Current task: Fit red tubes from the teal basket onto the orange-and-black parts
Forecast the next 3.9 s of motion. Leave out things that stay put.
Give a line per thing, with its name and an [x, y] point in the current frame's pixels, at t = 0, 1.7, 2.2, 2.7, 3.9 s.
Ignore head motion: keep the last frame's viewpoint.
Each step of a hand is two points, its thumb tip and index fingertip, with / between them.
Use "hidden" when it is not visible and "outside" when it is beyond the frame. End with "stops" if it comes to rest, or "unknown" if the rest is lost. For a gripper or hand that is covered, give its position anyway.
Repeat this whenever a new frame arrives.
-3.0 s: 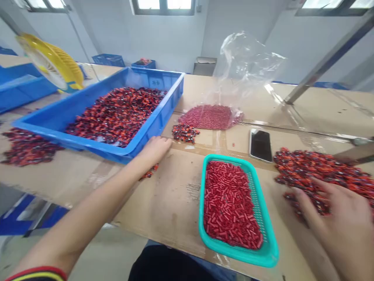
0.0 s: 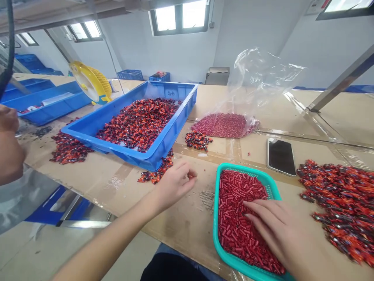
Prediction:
right hand: [247, 211]/[240, 204] outside/[207, 250] unknown

